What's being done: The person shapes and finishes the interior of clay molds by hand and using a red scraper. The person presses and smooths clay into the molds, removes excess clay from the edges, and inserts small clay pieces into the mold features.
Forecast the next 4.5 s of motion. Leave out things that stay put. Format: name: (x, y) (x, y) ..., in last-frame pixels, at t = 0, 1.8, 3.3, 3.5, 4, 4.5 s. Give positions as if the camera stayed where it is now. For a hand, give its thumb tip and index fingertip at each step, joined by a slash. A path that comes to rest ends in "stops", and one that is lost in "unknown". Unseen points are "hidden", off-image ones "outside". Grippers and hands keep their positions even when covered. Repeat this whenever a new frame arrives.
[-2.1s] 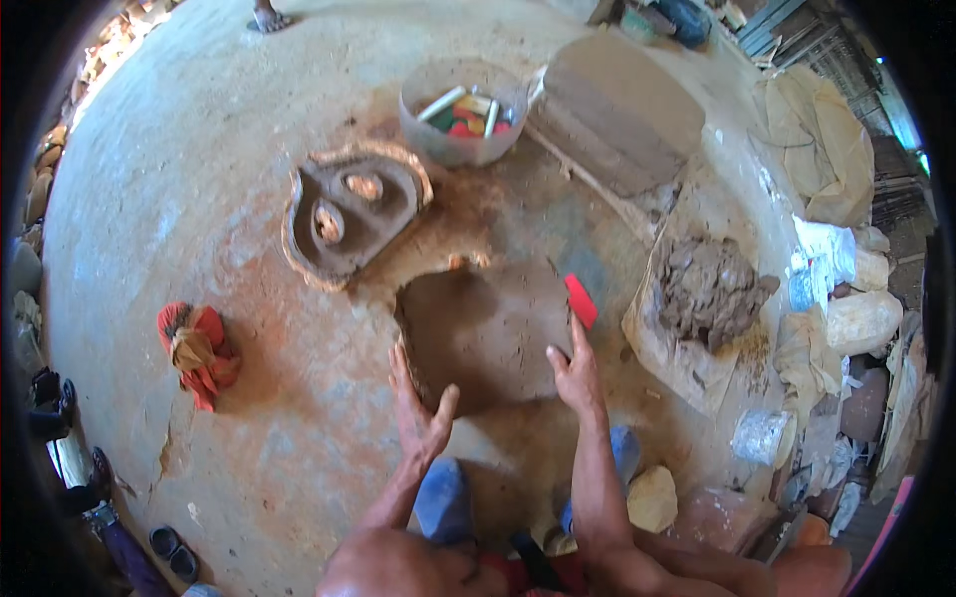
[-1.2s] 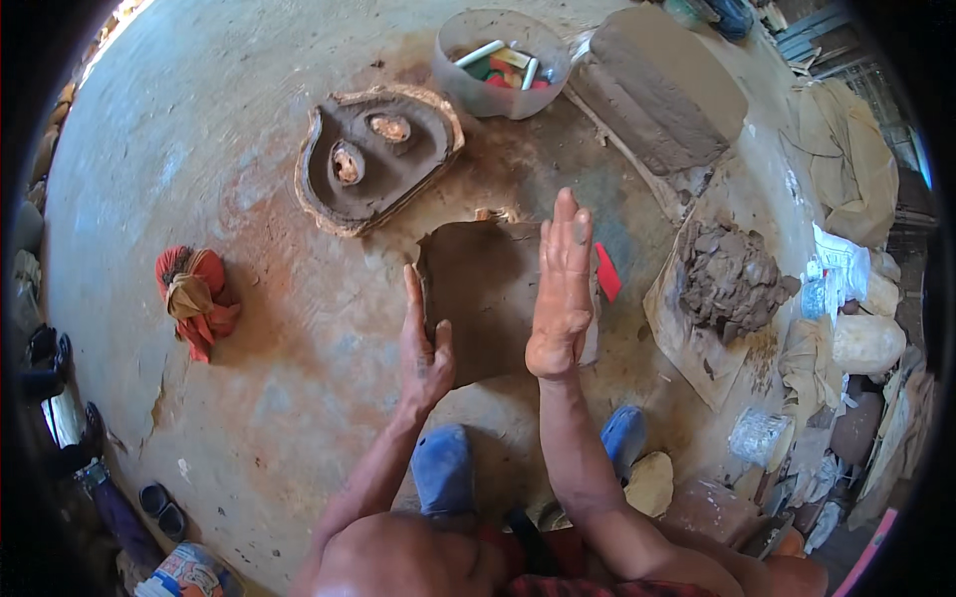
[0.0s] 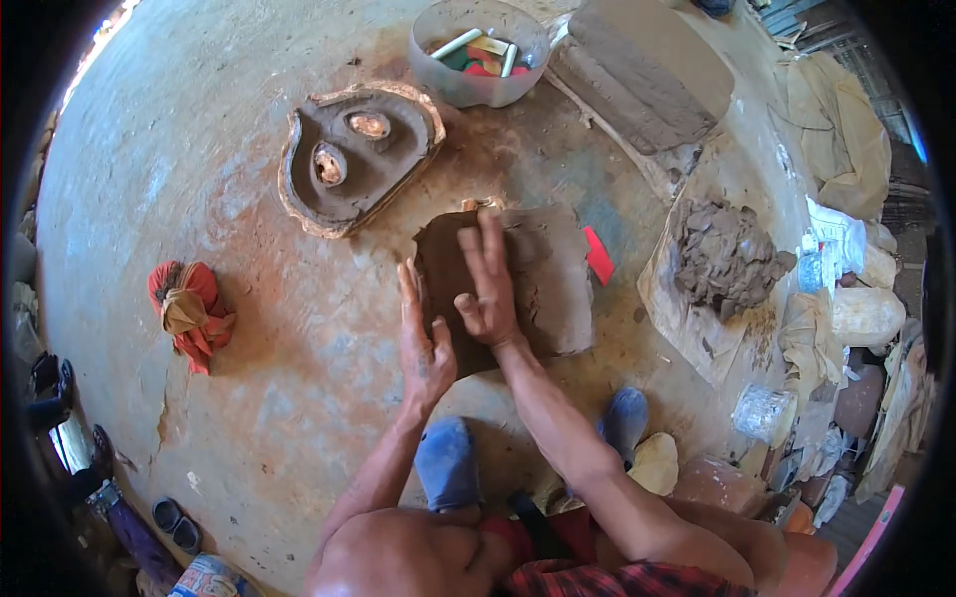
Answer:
left hand: (437, 319)/(397, 260) (401, 320)/(397, 303) (393, 284)/(409, 272) (377, 285)/(410, 272) (384, 280)/(411, 268) (380, 257)/(405, 252)
right hand: (461, 291)/(475, 211) (419, 218)/(481, 162) (433, 363)/(449, 275) (463, 353)/(501, 258) (562, 308)/(603, 244) (615, 238)/(560, 211)

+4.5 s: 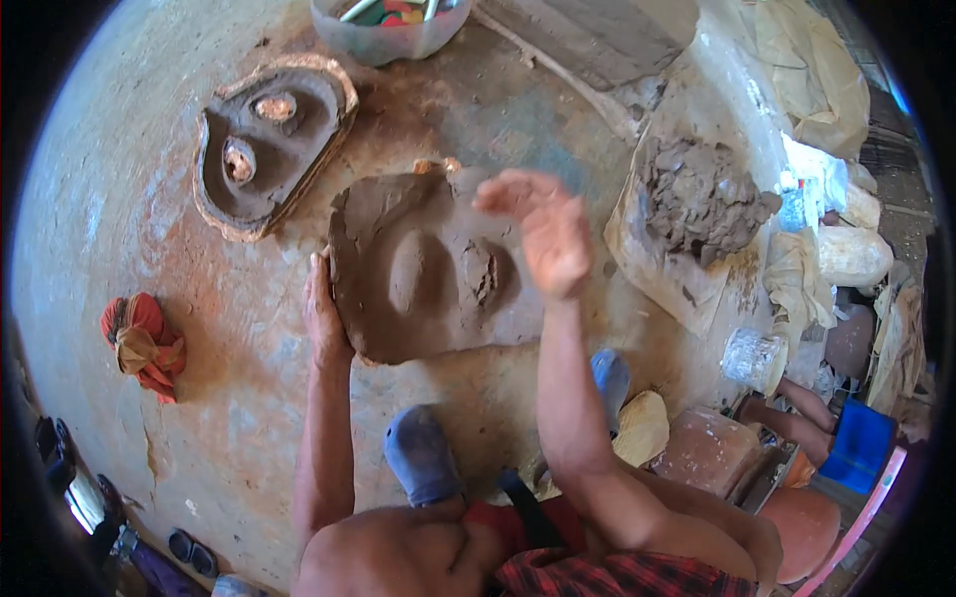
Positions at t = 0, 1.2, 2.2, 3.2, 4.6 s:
left hand: (313, 258)/(341, 245) (336, 288)/(345, 275) (335, 294)/(349, 284) (375, 317)/(356, 280) (387, 349)/(327, 308)
right hand: (562, 200)/(494, 175) (526, 243)/(493, 213) (455, 247)/(466, 218) (448, 224)/(457, 124) (531, 252)/(587, 198)

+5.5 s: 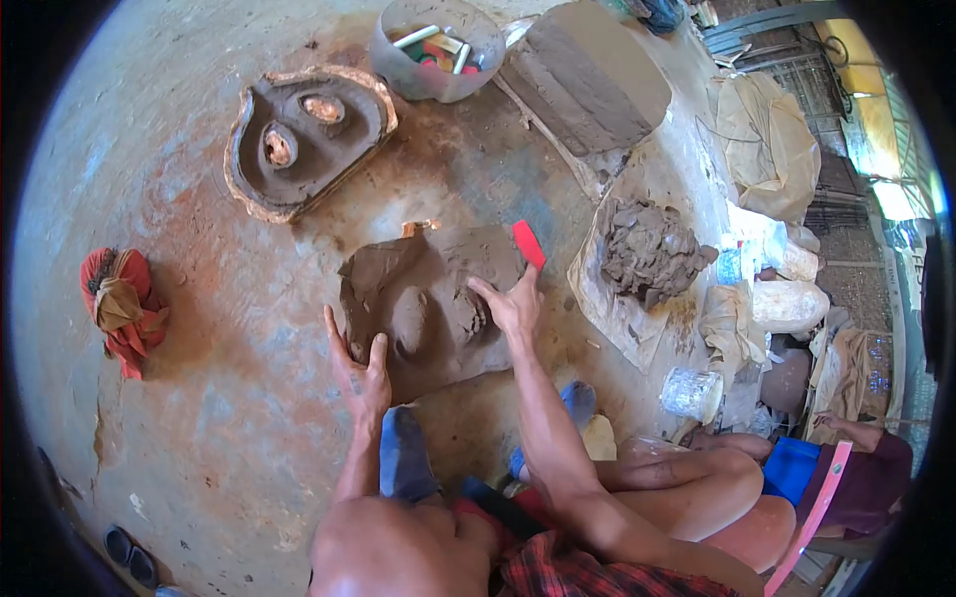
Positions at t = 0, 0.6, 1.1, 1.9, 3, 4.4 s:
left hand: (380, 338)/(325, 305) (378, 341)/(325, 314) (376, 344)/(326, 319) (374, 344)/(324, 320) (373, 341)/(314, 315) (407, 281)/(363, 193)
right hand: (466, 283)/(533, 257) (477, 292)/(517, 301) (487, 312)/(512, 323) (483, 347)/(507, 330) (450, 345)/(527, 271) (518, 252)/(532, 226)

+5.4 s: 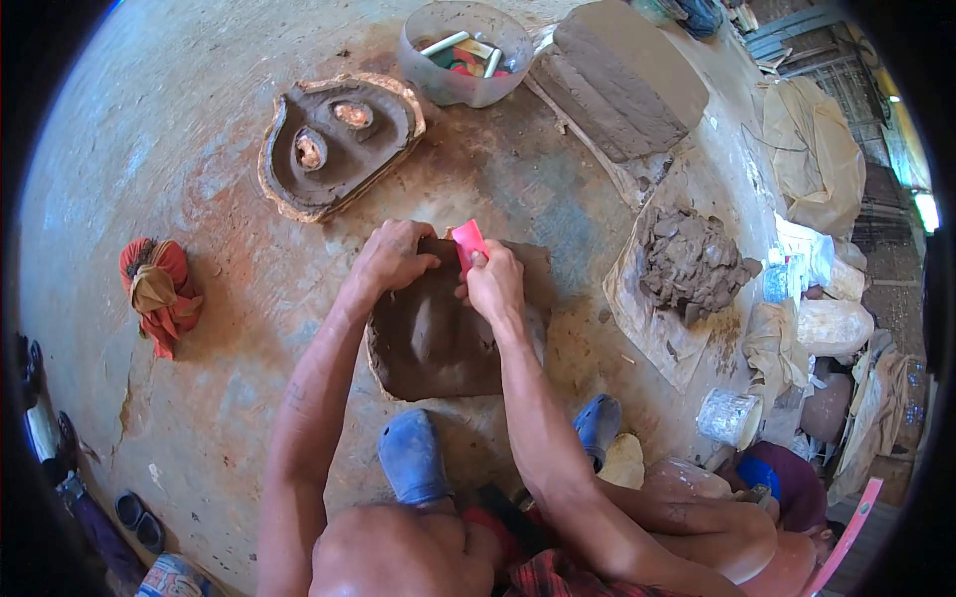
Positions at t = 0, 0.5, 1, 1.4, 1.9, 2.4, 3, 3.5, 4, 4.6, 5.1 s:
mold lined with a fresh clay slab: (456, 316) (456, 316) (456, 316) (456, 316) (456, 316) (456, 316) (456, 316) (465, 321) (471, 331) (500, 342) (500, 342)
red plastic scraper: (469, 246) (462, 277) (442, 282) (419, 299) (410, 330) (426, 413) (670, 226) (684, 347) (628, 313) (563, 312) (525, 306)
flat clay offcut: hidden hidden (418, 237) (401, 268) (397, 270) (363, 288) (529, 285) (656, 285) stops
left hand: (436, 265)/(428, 242) (439, 263)/(438, 240) (415, 265)/(406, 228) (397, 290)/(389, 300) (388, 288)/(383, 311) (349, 288)/(355, 284) (640, 237)/(621, 207) (448, 240)/(431, 224) (398, 315)/(404, 322) (490, 303)/(490, 271) (533, 275)/(545, 260)
right hand: (480, 252)/(473, 250) (467, 277)/(458, 279) (444, 282)/(444, 271) (432, 293)/(430, 285) (419, 324)/(416, 318) (436, 393)/(431, 390) (679, 244)/(674, 215) (693, 347)/(689, 349) (640, 316)/(632, 314) (570, 309)/(564, 308) (538, 299)/(535, 297)

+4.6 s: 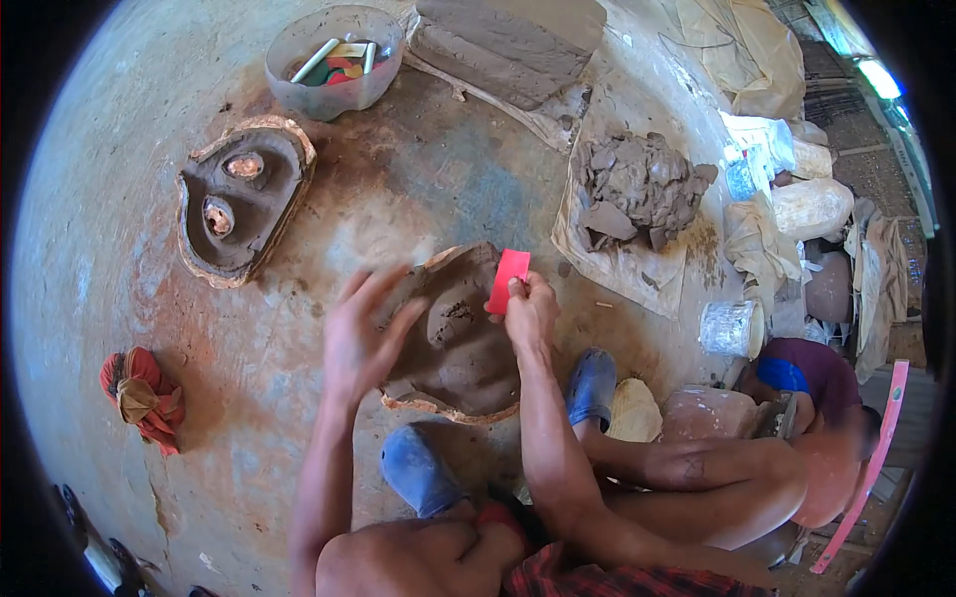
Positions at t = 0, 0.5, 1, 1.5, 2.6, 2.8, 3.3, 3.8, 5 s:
mold lined with a fresh clay slab: (453, 331) (453, 331) (453, 331) (453, 331) (453, 331) (453, 331) (457, 337) (412, 298) (389, 301)
red plastic scraper: (508, 281) (468, 289) (446, 277) (433, 323) (400, 403) (450, 361) (493, 230) (532, 298) (313, 281)
long curved clay offcut: hidden hidden (378, 292) (394, 289) (367, 256) (637, 247) stops
left hand: (416, 306)/(405, 274) (460, 256)/(469, 237) (365, 291)/(362, 271) (385, 303)/(373, 276) (326, 276)/(315, 249) (421, 277)/(375, 225) (408, 366)/(380, 358) (376, 230)/(334, 189) (435, 382)/(379, 369)
right hand: (512, 276)/(507, 277) (476, 278)/(473, 277) (452, 281)/(447, 272) (434, 314)/(433, 311) (402, 400)/(406, 395) (456, 353)/(459, 348) (489, 227)/(481, 229) (525, 299)/(516, 287) (309, 298)/(310, 288)

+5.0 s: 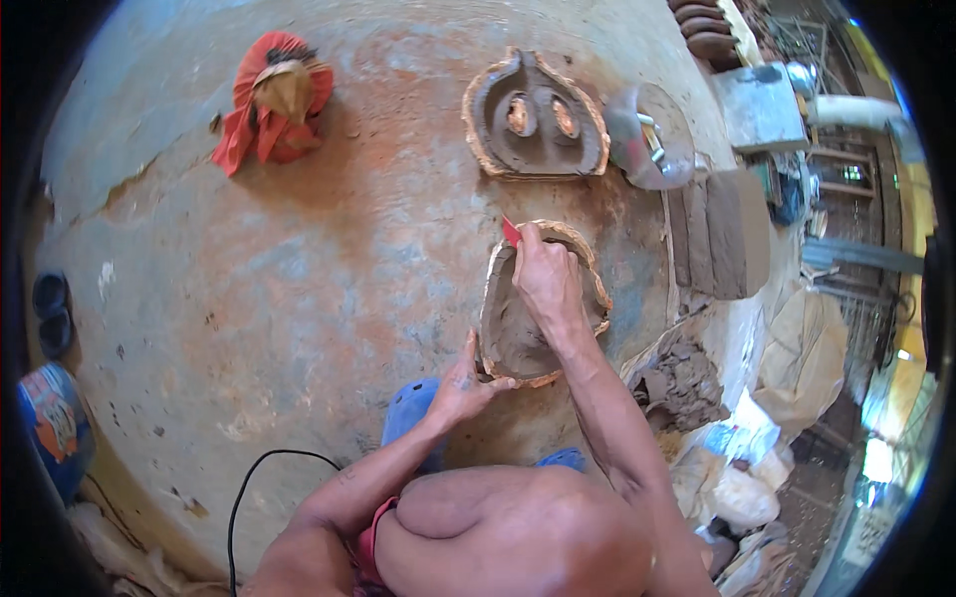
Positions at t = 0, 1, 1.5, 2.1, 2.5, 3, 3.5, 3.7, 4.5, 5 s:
red plastic scraper: (512, 233) (491, 341) (586, 302) (613, 287) (620, 295) stops
thin clay strip: hidden (454, 309) (460, 331) (434, 301) (580, 306) (641, 321) (621, 324) (668, 356) hidden hidden
left hand: (514, 380)/(469, 329) (504, 371)/(452, 318) (479, 361)/(460, 332) (431, 314)/(425, 313) (556, 322)/(551, 314) (637, 324)/(639, 299) (610, 327)/(614, 308) (594, 306)/(595, 274) (451, 184)/(434, 187) (398, 259)/(392, 260)
right hand: (525, 246)/(529, 241) (499, 351)/(504, 343) (609, 317)/(615, 312) (626, 302)/(642, 293) (615, 324)/(603, 278) (641, 334)/(644, 315) (616, 348)/(619, 342) (667, 363)/(670, 357) (666, 412)/(668, 418) (676, 423)/(687, 430)

